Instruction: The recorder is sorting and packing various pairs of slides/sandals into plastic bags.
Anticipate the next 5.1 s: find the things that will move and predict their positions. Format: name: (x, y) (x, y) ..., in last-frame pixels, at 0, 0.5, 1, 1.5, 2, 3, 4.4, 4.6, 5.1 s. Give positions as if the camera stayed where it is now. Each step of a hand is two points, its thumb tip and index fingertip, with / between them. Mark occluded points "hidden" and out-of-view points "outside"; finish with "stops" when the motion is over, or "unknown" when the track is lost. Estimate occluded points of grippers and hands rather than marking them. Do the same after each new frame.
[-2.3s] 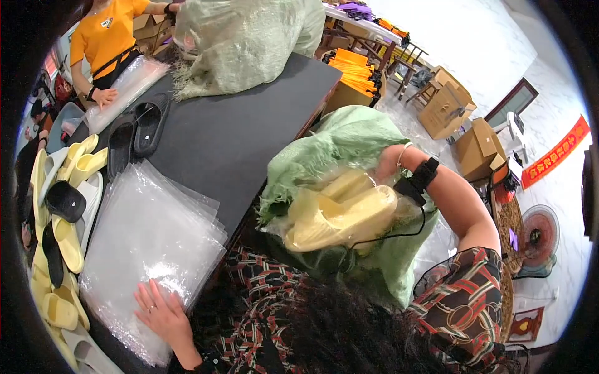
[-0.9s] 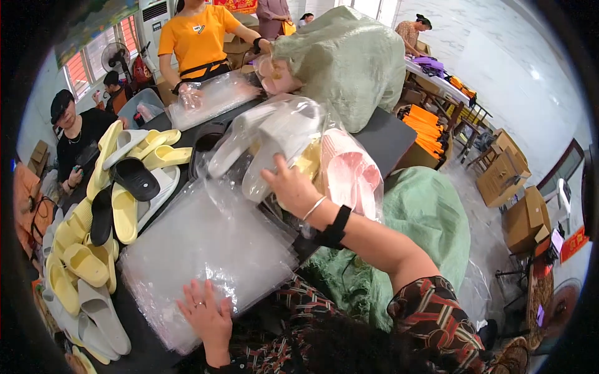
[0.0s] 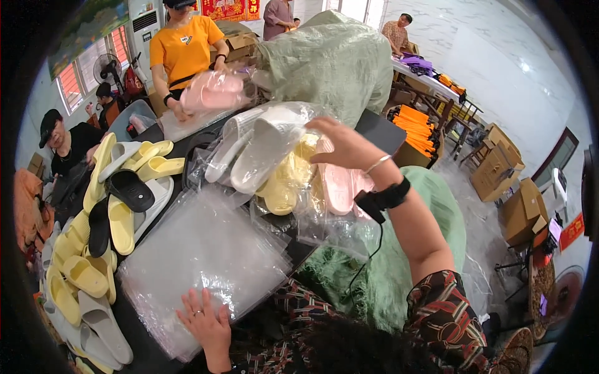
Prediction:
pair of pink slides: (344, 182) (350, 172) (291, 158) (184, 294) (187, 290) (191, 286) (199, 277) (198, 279) (198, 271)
clear plastic bag: (341, 201) (349, 187) (269, 159) (175, 286) (183, 283) (186, 282) (195, 273) stops
left hand: (223, 307)/(203, 292) (222, 307)/(203, 292) (211, 316)/(194, 294) (157, 335)/(136, 326) (146, 333)/(146, 326) (129, 326)/(139, 324) (105, 288)/(118, 276) (118, 299)/(129, 287) (165, 316)/(162, 292)
right hand: (312, 164)/(306, 128) (363, 149)/(366, 145) (333, 103)/(343, 102) (190, 226)/(198, 220) (241, 218)/(233, 213) (252, 265)/(232, 245) (198, 187)/(204, 186) (210, 196)/(221, 189) (223, 218)/(222, 202)

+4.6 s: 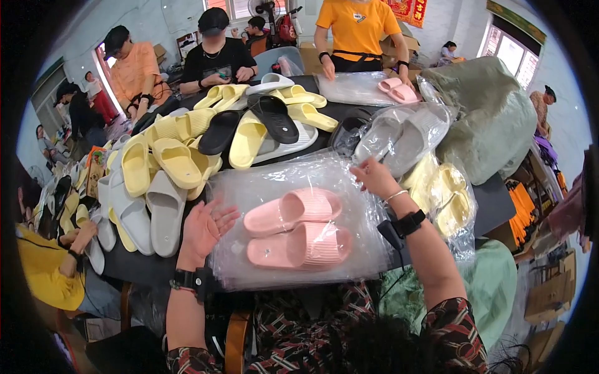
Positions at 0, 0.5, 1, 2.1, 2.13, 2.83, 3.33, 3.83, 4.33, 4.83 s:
pair of pink slides: (298, 229) (303, 223) (304, 224) (233, 230) (228, 228) (264, 166) (313, 195) (300, 211) (218, 225) (168, 179)
left hand: (203, 200)/(222, 197) (246, 242)/(256, 220) (285, 243)/(299, 218) (226, 223)/(229, 211) (220, 221)/(223, 211) (240, 171)/(237, 158) (316, 190)/(312, 185) (296, 204)/(297, 196) (211, 221)/(208, 221) (155, 176)/(157, 169)
right hand: (352, 168)/(362, 167) (351, 192)/(356, 179) (360, 250)/(342, 189) (336, 289)/(330, 237) (336, 290)/(331, 238) (331, 293)/(334, 241) (329, 300)/(328, 250) (341, 278)/(352, 226) unknown

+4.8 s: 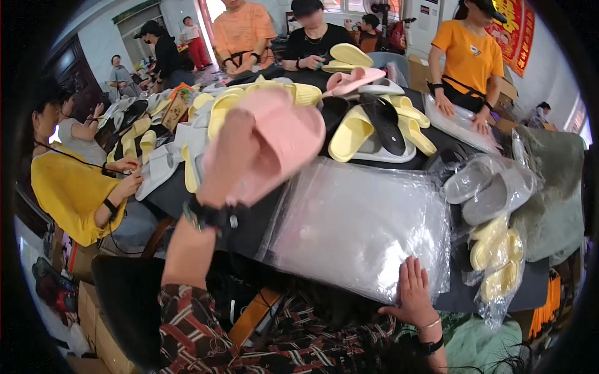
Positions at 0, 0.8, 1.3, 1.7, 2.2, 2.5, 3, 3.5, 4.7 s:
pair of pink slides: (265, 142) (227, 109) stops
pair of light grey slides: (487, 187) (487, 187) (487, 187) (487, 187) (483, 188) (507, 167) (473, 135) (368, 215) (356, 223)
clear plastic bag: (485, 189) (485, 189) (485, 189) (485, 189) (481, 189) (501, 173) (457, 140) (373, 222) (364, 232)
left hand: (252, 134)/(256, 128) (278, 181)/(267, 165) (316, 225)/(309, 203) (363, 262)/(361, 236) (365, 271)/(362, 251) (361, 267)/(359, 247) (349, 211)/(373, 215) (321, 218)/(334, 218) (301, 229)/(298, 226)
right hand: (380, 312)/(407, 265) (395, 292)/(418, 258) (416, 266)/(441, 245) (516, 204)/(536, 191) (521, 184)/(519, 186) (542, 175)/(536, 172) (531, 170)/(523, 153) (456, 238)/(444, 238) (430, 264)/(426, 279)

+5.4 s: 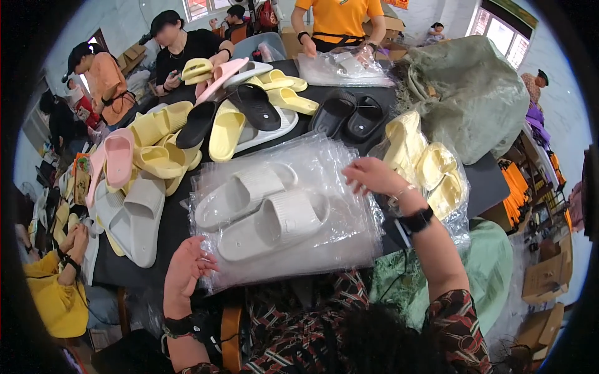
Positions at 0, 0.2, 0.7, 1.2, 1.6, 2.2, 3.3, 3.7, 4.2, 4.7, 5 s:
pair of light grey slides: (262, 211) (260, 211) (272, 201) (279, 207) (269, 210) (278, 210) (217, 210) (131, 157) (290, 212) (229, 203) (239, 221)
left hand: (201, 244)/(203, 237) (217, 254)/(213, 242) (223, 262)/(215, 233) (216, 254)/(208, 225) (193, 239)/(197, 225) (265, 227)/(268, 195) (209, 212)/(210, 196) (103, 179)/(101, 164) (293, 212)/(287, 203) (230, 193)/(218, 197) (241, 223)/(229, 218)
right hand: (344, 173)/(348, 179) (317, 156)/(326, 152) (340, 154)/(344, 137) (360, 254)/(339, 192) (351, 245)/(339, 172) (351, 252)/(335, 187) (328, 276)/(320, 221) (328, 263)/(320, 218) (324, 270)/(321, 223) (330, 269)/(327, 218) (328, 269)/(327, 214)

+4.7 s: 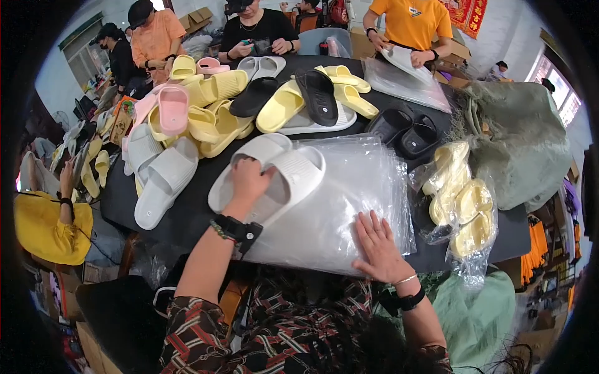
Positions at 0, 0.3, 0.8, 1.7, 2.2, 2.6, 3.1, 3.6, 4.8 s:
pair of light grey slides: (269, 180) (276, 200) (230, 185) (179, 93) stops
pair of yellow slides: (448, 180) (448, 180) (448, 180) (448, 180) (448, 180) (448, 180) (448, 180) (449, 180) (323, 207)
clear plastic bag: (443, 186) (443, 186) (443, 186) (443, 186) (443, 186) (443, 186) (443, 186) (444, 187) (316, 178)
left hand: (274, 170)/(260, 171) (277, 202)/(267, 194) (229, 190)/(226, 174) (220, 176)/(208, 171) (256, 209)/(245, 199) (303, 231)/(292, 198) (299, 242)/(293, 215) unknown
right hand: (349, 271)/(362, 221) (347, 270)/(363, 217) (350, 277)/(363, 221) (352, 275)/(364, 218) (366, 259)/(371, 208) (346, 257)/(361, 218) (394, 227)/(414, 191) (465, 179)/(473, 171) (392, 195)/(408, 173)

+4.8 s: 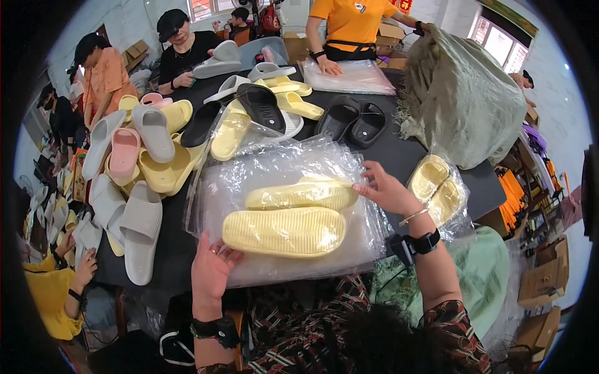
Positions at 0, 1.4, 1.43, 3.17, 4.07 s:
pair of yellow slides: (290, 217) (282, 227) (281, 227) (288, 227) (297, 217)
clear plastic bag: (276, 192) (274, 236) (274, 236) (288, 218) (284, 218)
left hand: (204, 236)/(214, 227) (205, 259)/(222, 273) (202, 258)/(225, 269) (273, 264)/(268, 225) (304, 228)/(295, 206)
right hand: (353, 188)/(364, 163) (342, 185)/(349, 171) (341, 186)/(349, 172) (353, 171)/(359, 165) (357, 244)/(333, 185)

